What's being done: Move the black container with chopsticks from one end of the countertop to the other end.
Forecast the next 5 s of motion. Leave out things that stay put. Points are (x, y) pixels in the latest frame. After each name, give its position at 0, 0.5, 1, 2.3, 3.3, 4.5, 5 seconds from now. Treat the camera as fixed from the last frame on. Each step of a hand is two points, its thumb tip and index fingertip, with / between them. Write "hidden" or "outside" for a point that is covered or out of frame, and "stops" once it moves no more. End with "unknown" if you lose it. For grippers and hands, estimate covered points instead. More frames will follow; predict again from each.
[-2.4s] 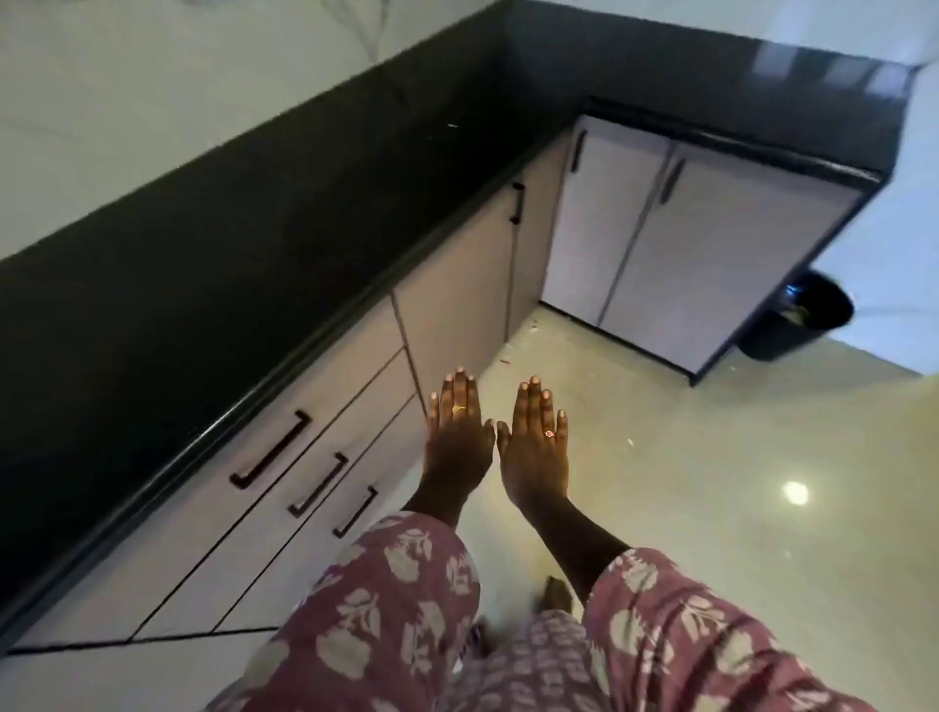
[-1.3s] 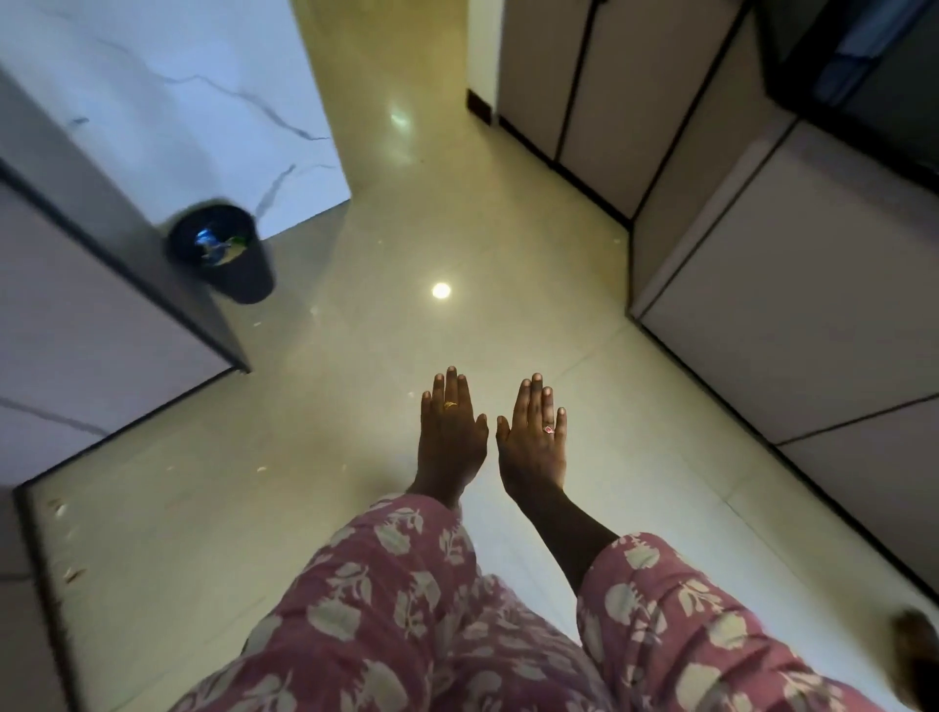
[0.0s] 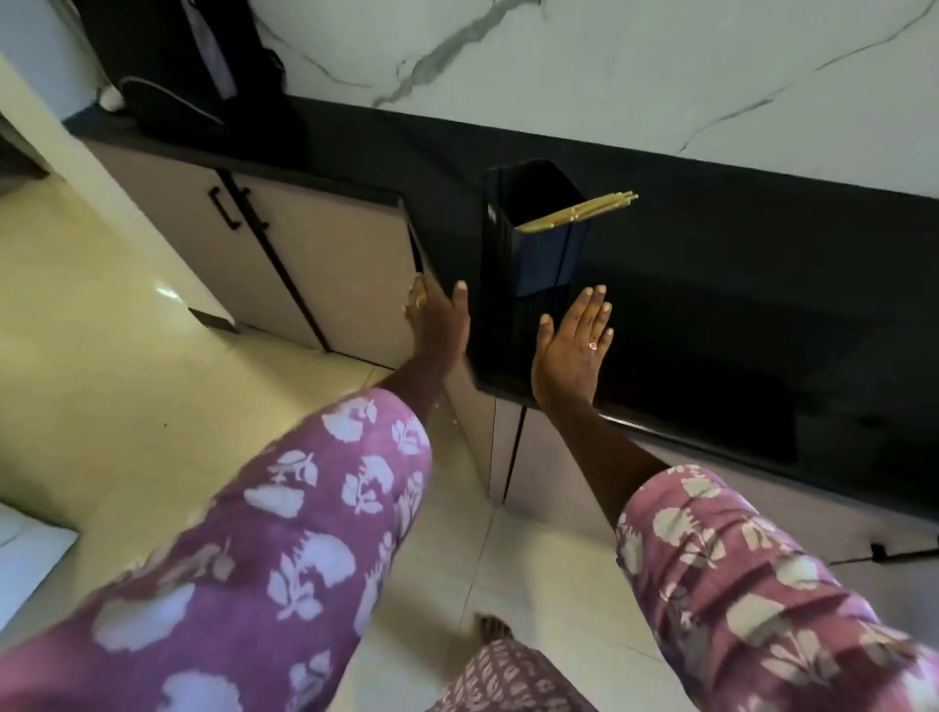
black plastic container: (531, 229) (539, 216) (524, 237) outside hidden hidden hidden
left hand: (456, 285)/(426, 274) (499, 189)/(494, 192) (472, 245)/(479, 217) outside unknown
right hand: (546, 320)/(589, 293) (509, 268)/(582, 246) (511, 301)/(577, 265) outside unknown

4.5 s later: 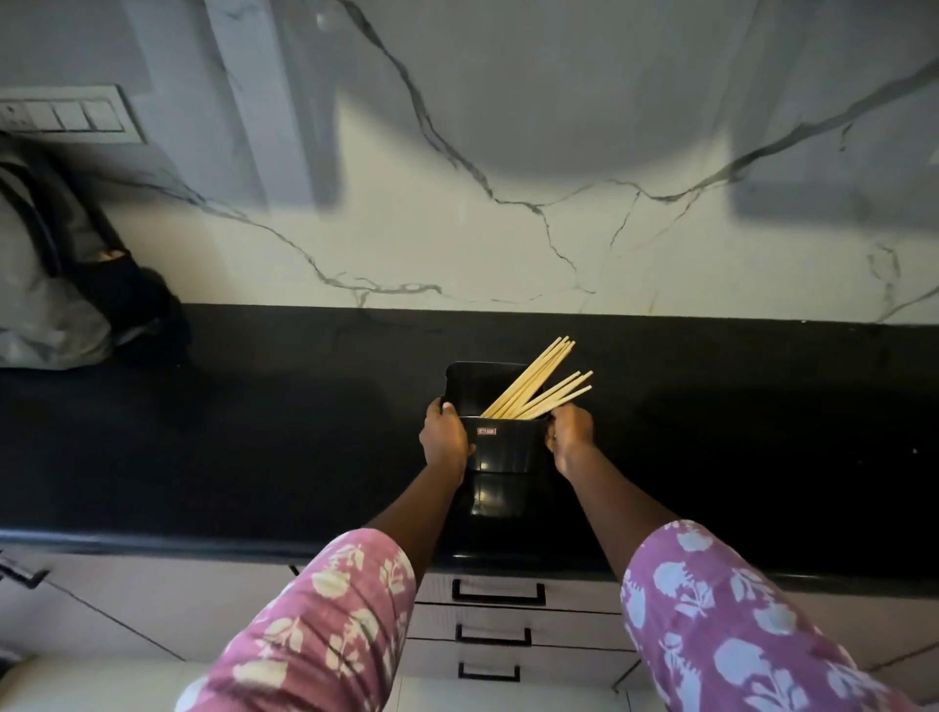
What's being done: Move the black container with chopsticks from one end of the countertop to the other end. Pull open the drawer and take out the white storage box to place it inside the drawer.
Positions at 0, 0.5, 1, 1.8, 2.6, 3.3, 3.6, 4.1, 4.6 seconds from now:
drawer with black handle: (499, 592) (499, 592) (499, 592) (498, 607) (494, 693) outside outside stops
white slotted storage box: hidden hidden hidden hidden outside outside outside (480, 686) (489, 691)
left hand: (443, 404)/(439, 397) (446, 432)/(435, 422) (501, 604)/(497, 594) (496, 641)/(494, 628) outside outside outside outside outside/(395, 711)
right hand: (552, 412)/(541, 407) (559, 432)/(550, 428) (558, 624)/(556, 600) (507, 619)/(507, 602) outside outside outside (569, 668)/(578, 650) (596, 693)/(592, 682)

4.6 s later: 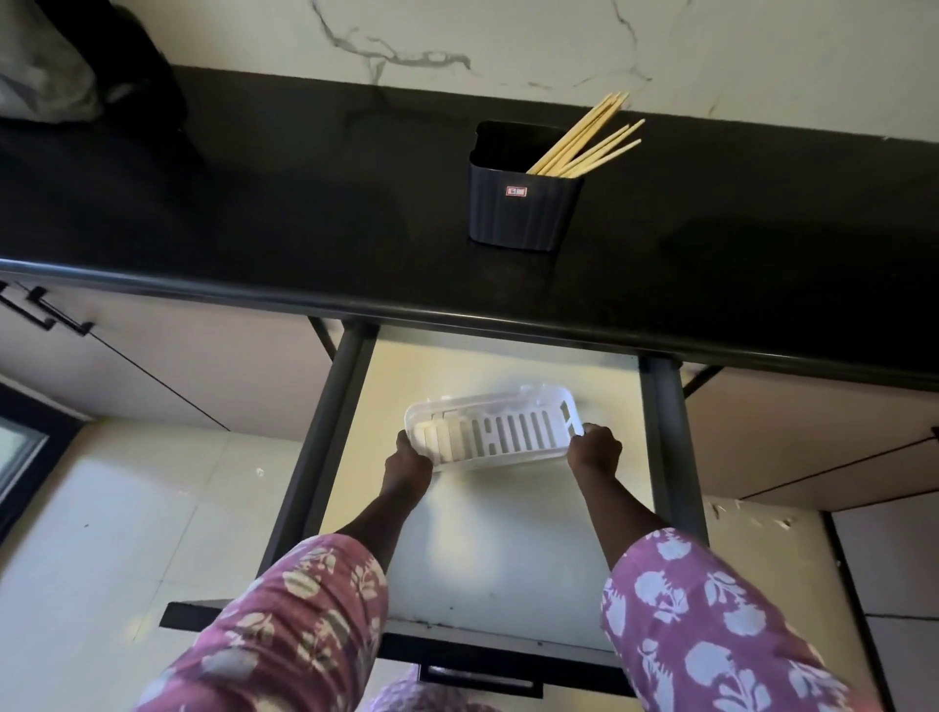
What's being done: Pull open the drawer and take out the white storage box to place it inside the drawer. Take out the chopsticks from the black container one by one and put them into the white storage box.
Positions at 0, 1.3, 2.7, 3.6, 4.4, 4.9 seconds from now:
white slotted storage box: (493, 429) (498, 465) stops
wooden chopstick pair with blue ends: hidden (602, 157) (624, 138) (522, 319) (492, 454) (492, 451)
left hand: (412, 460)/(412, 440) (409, 320)/(397, 291) (427, 286)/(412, 257) (421, 300)/(406, 266) stops
right hand: (585, 440)/(582, 436) (598, 346)/(600, 344) (642, 118)/(649, 130) (508, 280)/(510, 289) (459, 456)/(449, 456) (466, 455)/(454, 455)

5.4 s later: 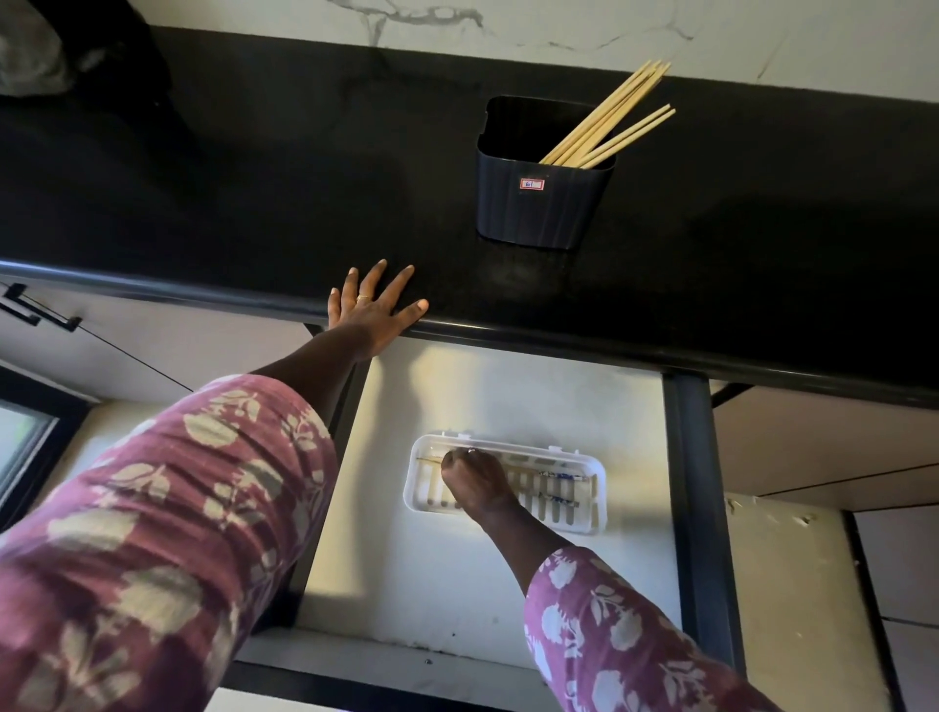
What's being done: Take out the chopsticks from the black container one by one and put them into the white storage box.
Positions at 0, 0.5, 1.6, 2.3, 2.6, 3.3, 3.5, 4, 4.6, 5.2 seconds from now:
wooden chopstick pair with blue ends: (625, 138) (625, 138) (619, 142) (617, 106) (669, 69) (485, 309) (460, 401) (499, 483) (499, 484) (492, 490)
right hand: (475, 500)/(471, 484) (488, 481)/(468, 457) (614, 122)/(614, 142) (618, 87)/(626, 91) (711, 23)/(712, 34) (467, 272)/(471, 270) (440, 396)/(439, 391) (468, 481)/(456, 474) (461, 476)/(453, 461) (510, 397)/(496, 394)

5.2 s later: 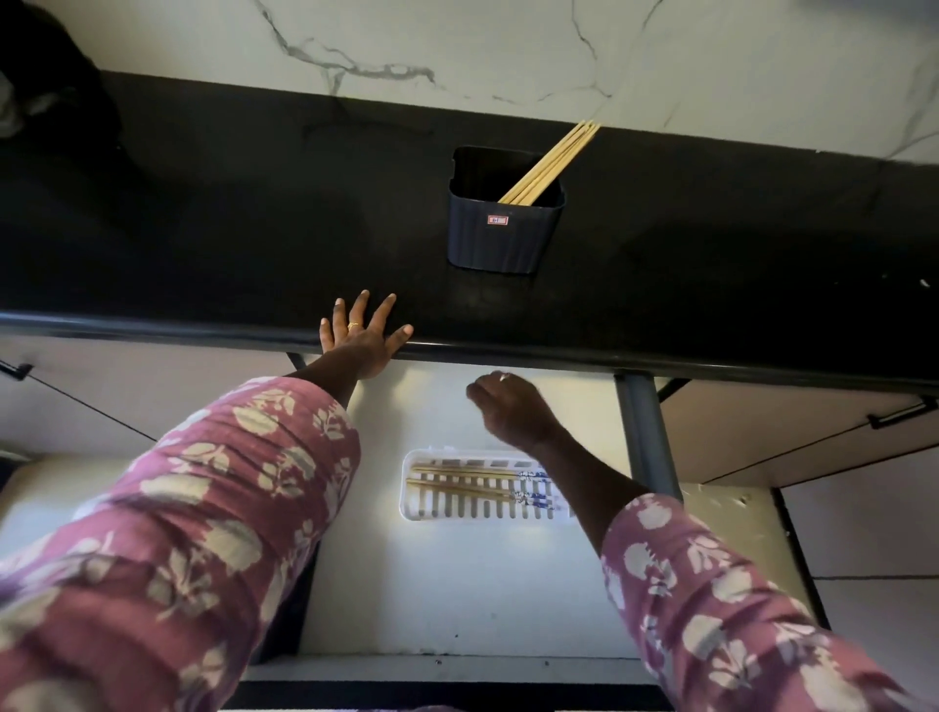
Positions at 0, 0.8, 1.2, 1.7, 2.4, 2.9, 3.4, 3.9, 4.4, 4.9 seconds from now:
wooden chopstick pair with blue ends: hidden (554, 170) (553, 172) (572, 146) (618, 111) (475, 411) (479, 487) (488, 484) stops
right hand: (493, 405)/(482, 403) (558, 156)/(572, 159) (554, 161)/(559, 168) (596, 108)/(598, 116) (669, 49)/(658, 61) (452, 393)/(455, 388) (460, 542)/(459, 518) (462, 492)/(454, 496) (481, 519)/(472, 494) (516, 294)/(503, 299)

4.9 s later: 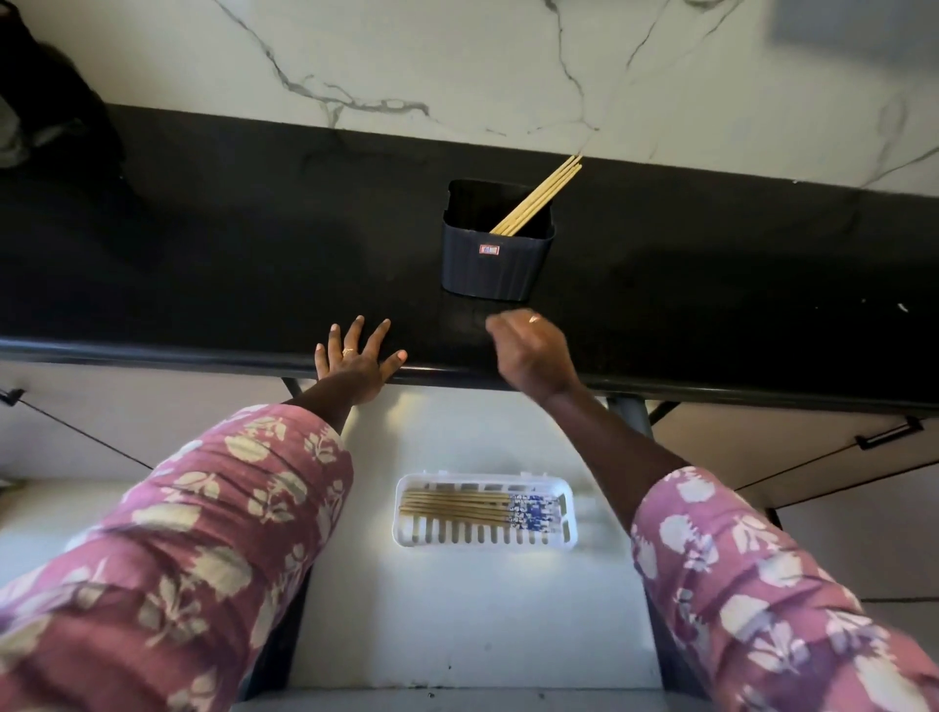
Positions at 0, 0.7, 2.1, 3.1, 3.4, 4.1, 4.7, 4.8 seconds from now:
wooden chopstick pair with blue ends: (543, 200) (543, 200) (595, 136) (478, 493) (482, 507) stops
right hand: (508, 321)/(495, 325) (545, 191)/(566, 203) (634, 105)/(629, 106) (461, 515)/(453, 498) (455, 520)/(453, 515) (455, 512)/(444, 499) (459, 514)/(450, 505) (471, 489)/(458, 479)

